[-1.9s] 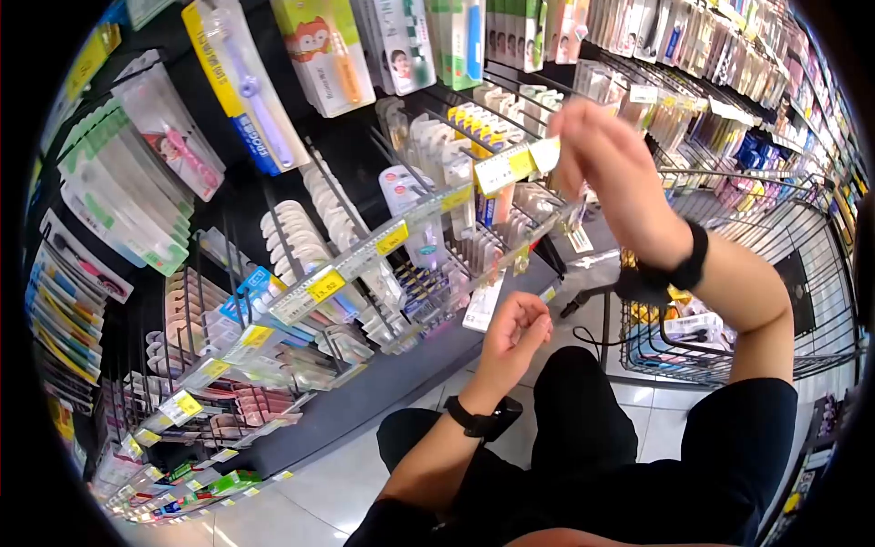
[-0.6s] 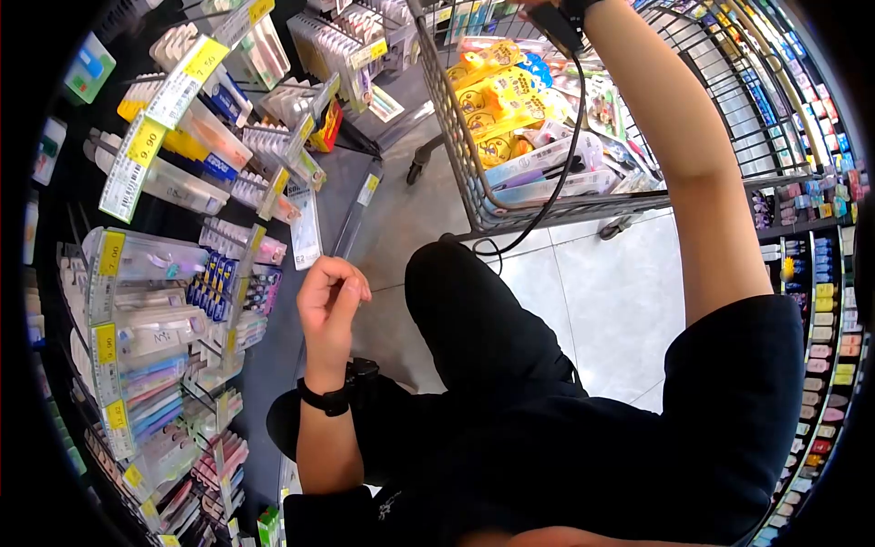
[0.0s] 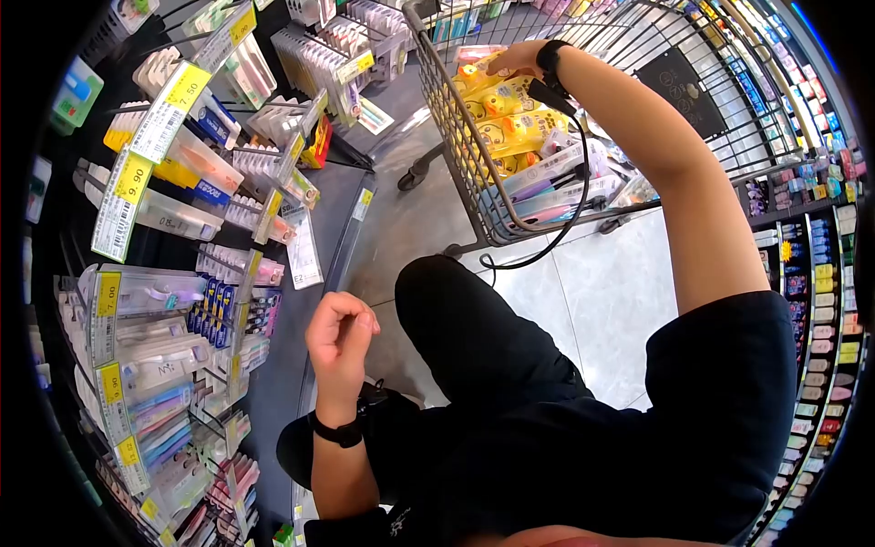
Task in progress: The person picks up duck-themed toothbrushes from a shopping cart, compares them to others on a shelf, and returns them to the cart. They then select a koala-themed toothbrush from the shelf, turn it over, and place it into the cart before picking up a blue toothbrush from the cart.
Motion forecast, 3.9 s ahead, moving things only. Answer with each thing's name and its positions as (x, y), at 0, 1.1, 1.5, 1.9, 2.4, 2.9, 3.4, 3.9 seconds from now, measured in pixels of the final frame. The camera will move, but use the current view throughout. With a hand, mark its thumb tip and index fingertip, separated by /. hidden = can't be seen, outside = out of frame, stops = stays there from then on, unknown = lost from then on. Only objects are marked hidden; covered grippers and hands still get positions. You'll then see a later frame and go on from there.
yellow duck toothbrush pack: (479, 78) (479, 78) (505, 88) (492, 99) (487, 74) outside (139, 525) (198, 497)
yellow duck toothbrush pack: (500, 98) (500, 98) (494, 104) (492, 113) (500, 103) (550, 62) (325, 391) (307, 422)
yellow duck toothbrush pack: hidden hidden hidden hidden hidden (603, 79) (280, 384) (309, 469)
left hand: (367, 307)/(363, 314) (388, 322)/(382, 324) (391, 321)/(383, 321) (393, 327)/(385, 328) (369, 332)/(361, 336) (328, 312)/(326, 319) (184, 350)/(243, 284) (269, 450)/(273, 386)
right hand: (485, 68)/(486, 68) (524, 82)/(523, 69) (526, 102)/(515, 92) (528, 134)/(511, 123) (545, 117)/(540, 106) (622, 59)/(601, 31) (346, 326)/(292, 281) (282, 365)/(209, 345)

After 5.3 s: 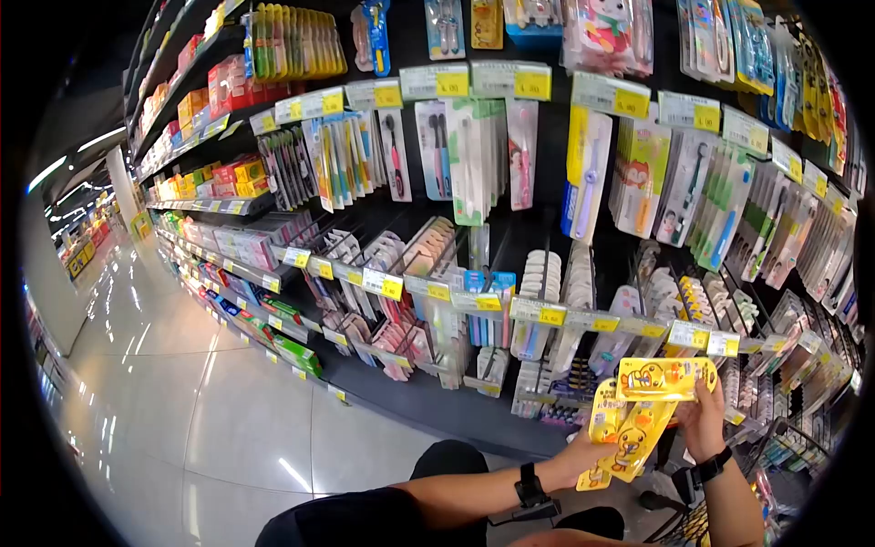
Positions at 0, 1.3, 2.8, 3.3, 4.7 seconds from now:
yellow duck toothbrush pack: (666, 379) (650, 445) (574, 503) outside outside
yellow duck toothbrush pack: (640, 438) (632, 417) (362, 449) (154, 421) (268, 1)
yellow duck toothbrush pack: (602, 431) (599, 432) (338, 446) (135, 402) (215, 15)
left hand: (619, 444)/(624, 419) (625, 453)/(628, 433) (350, 457)/(355, 453) (142, 425)/(152, 423) outside/(251, 13)
right hand: (703, 378)/(698, 364) (675, 403)/(665, 400) (577, 500)/(583, 491) outside outside

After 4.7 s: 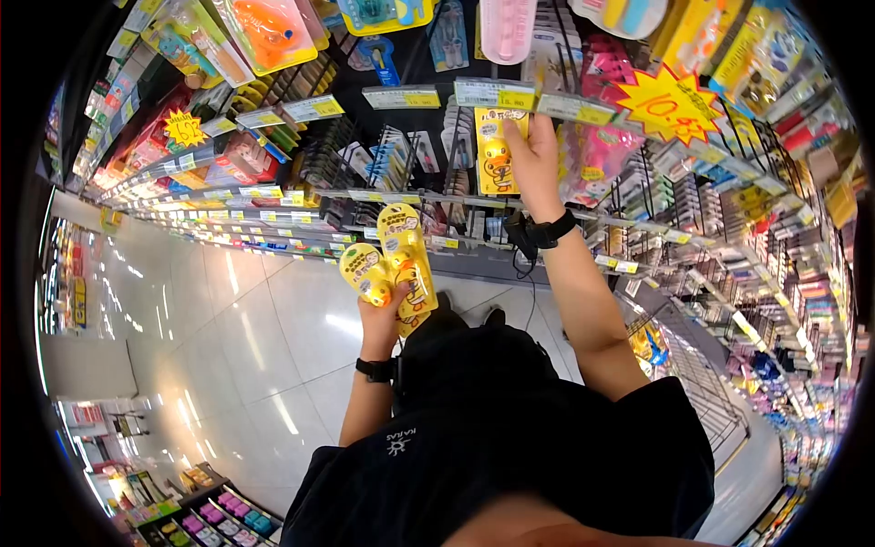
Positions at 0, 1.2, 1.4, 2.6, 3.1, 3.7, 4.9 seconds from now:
yellow duck toothbrush pack: (499, 150) (464, 108) (460, 114) (475, 76) (468, 50) stops
yellow duck toothbrush pack: (406, 263) (410, 177) (408, 166) (385, 161) (415, 142) (460, 132) (470, 57)
yellow duck toothbrush pack: (372, 279) (373, 166) (372, 158) (353, 172) (376, 157) (421, 167) (434, 91)
left hand: (405, 281)/(395, 266) (396, 196)/(406, 163) (395, 186)/(407, 163) (384, 188)/(374, 155) (405, 176)/(407, 157) (458, 184)/(456, 162) (459, 109)/(455, 96)
right hand: (505, 121)/(511, 102) (479, 103)/(507, 80) (480, 113)/(491, 94) (496, 40)/(498, 40) (443, 132)/(449, 114) (476, 144)/(491, 116) (450, 75)/(476, 54)

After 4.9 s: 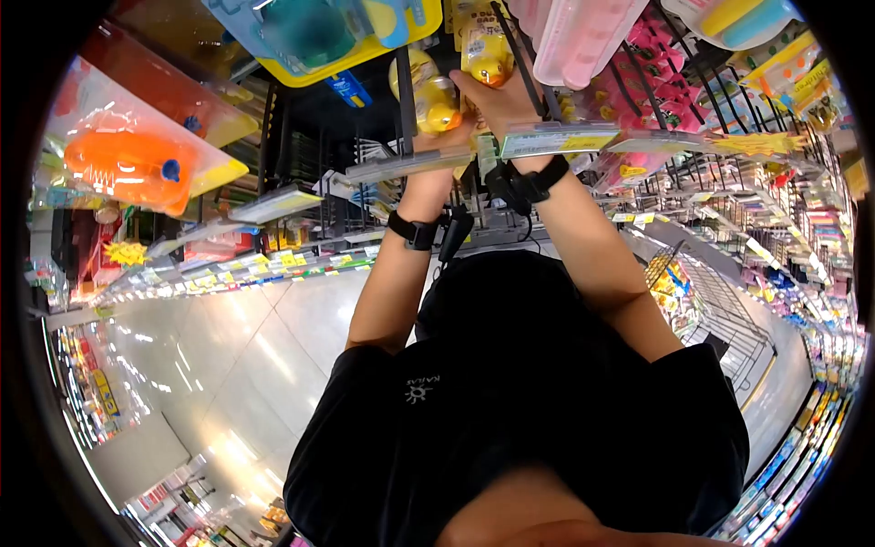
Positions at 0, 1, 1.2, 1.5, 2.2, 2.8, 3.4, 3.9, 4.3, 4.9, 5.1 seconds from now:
yellow duck toothbrush pack: (487, 48) (470, 2) (478, 17) (478, 17) (478, 17) (478, 17) hidden hidden hidden hidden hidden
yellow duck toothbrush pack: (428, 96) (430, 177) (442, 194) (475, 219) (534, 211) (530, 156) (476, 23) (479, 16) (476, 29) hidden hidden
left hand: (469, 115)/(458, 96) (451, 177)/(451, 155) (460, 189)/(456, 161) (487, 218)/(480, 174) (543, 216)/(517, 154) (546, 159)/(516, 119) (492, 57)/(466, 25) (439, 268)/(436, 271) (437, 358)/(431, 361) (470, 343)/(466, 347) (512, 375)/(507, 379)
right hand: (454, 74)/(485, 38) (450, 26)/outside (439, 44)/(473, 7) (508, 142)/(491, 124) (550, 179)/(545, 152) (544, 136)/(539, 111) (470, 56)/(480, 42) (483, 56)/(491, 31) (517, 127)/(514, 106) (671, 340)/(668, 333) (693, 324)/(690, 322)

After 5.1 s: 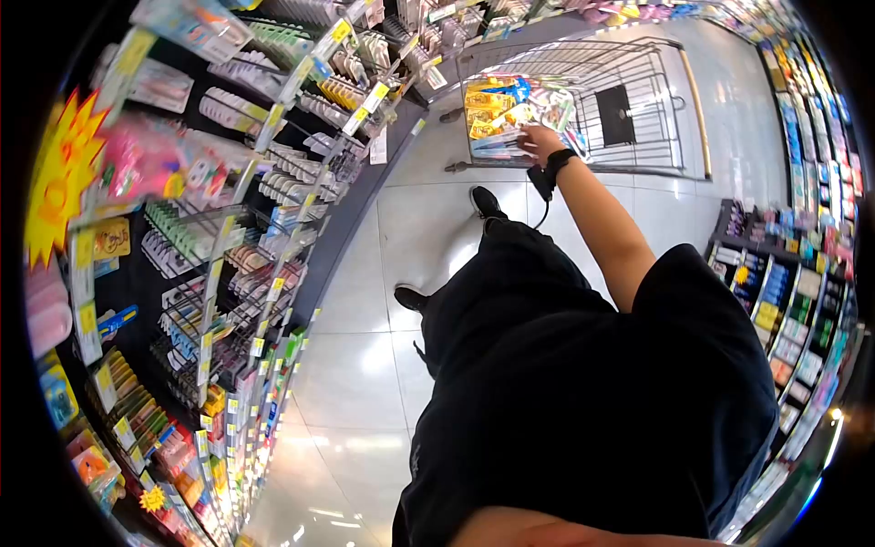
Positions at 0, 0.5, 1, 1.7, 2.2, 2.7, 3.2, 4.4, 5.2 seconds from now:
yellow duck toothbrush pack: hidden (506, 115) (501, 116) (485, 147) (489, 155) (510, 143) (501, 165) (376, 210) (198, 369)
yellow duck toothbrush pack: hidden (488, 75) (488, 75) (489, 95) (490, 93) (498, 106) (483, 142) (435, 163) (194, 354)
yellow duck toothbrush pack: hidden (486, 101) (486, 101) (486, 101) (486, 101) (486, 101) (484, 112) (458, 87) (187, 288)
left hand: (420, 336)/(423, 341) (473, 288)/(475, 291) (476, 143)/(474, 142) (481, 146)/(479, 149) (479, 152)/(476, 148) (494, 143)/(492, 140) (491, 164)/(470, 159) (446, 188)/(407, 184) (212, 362)/(199, 354)
right hand: (521, 124)/(518, 125) (528, 110)/(533, 106) (510, 101)/(512, 98) (501, 97)/(506, 90) (502, 92)/(500, 84) (508, 96)/(499, 97) (485, 124)/(482, 116) (509, 95)/(470, 70) (215, 310)/(200, 278)

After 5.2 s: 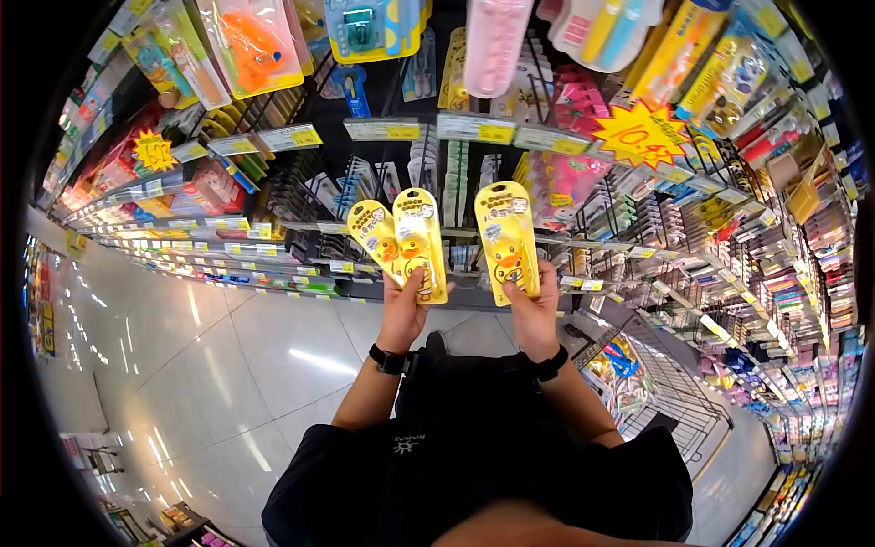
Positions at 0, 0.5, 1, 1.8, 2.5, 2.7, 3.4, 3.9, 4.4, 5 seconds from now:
yellow duck toothbrush pack: (381, 242) (394, 213) (363, 208) (350, 202) (364, 189) (363, 187) (380, 153) (382, 151) (398, 147) (392, 141)
yellow duck toothbrush pack: (420, 246) (429, 218) (407, 212) (391, 210) (404, 200) (404, 197) (419, 160) (421, 158) (435, 159) (429, 150)
yellow duck toothbrush pack: (507, 243) (470, 217) (466, 181) (463, 161) (454, 168) (453, 170) (461, 158) (461, 151) (457, 155) (460, 144)
left hand: (420, 268)/(411, 247) (442, 255)/(420, 224) (416, 242)/(394, 219) (400, 231)/(381, 214) (412, 224)/(392, 205) (413, 221)/(394, 200) (442, 191)/(404, 166) (442, 188)/(408, 167) (439, 194)/(429, 175) (435, 181)/(418, 165)
right hand: (508, 280)/(524, 257) (455, 242)/(468, 210) (469, 158)/(467, 148) (470, 143)/(479, 118) (467, 128)/(473, 107) (474, 126)/(483, 111) (466, 130)/(473, 117) (477, 116)/(482, 121) (473, 125)/(476, 118) (480, 112)/(491, 101)

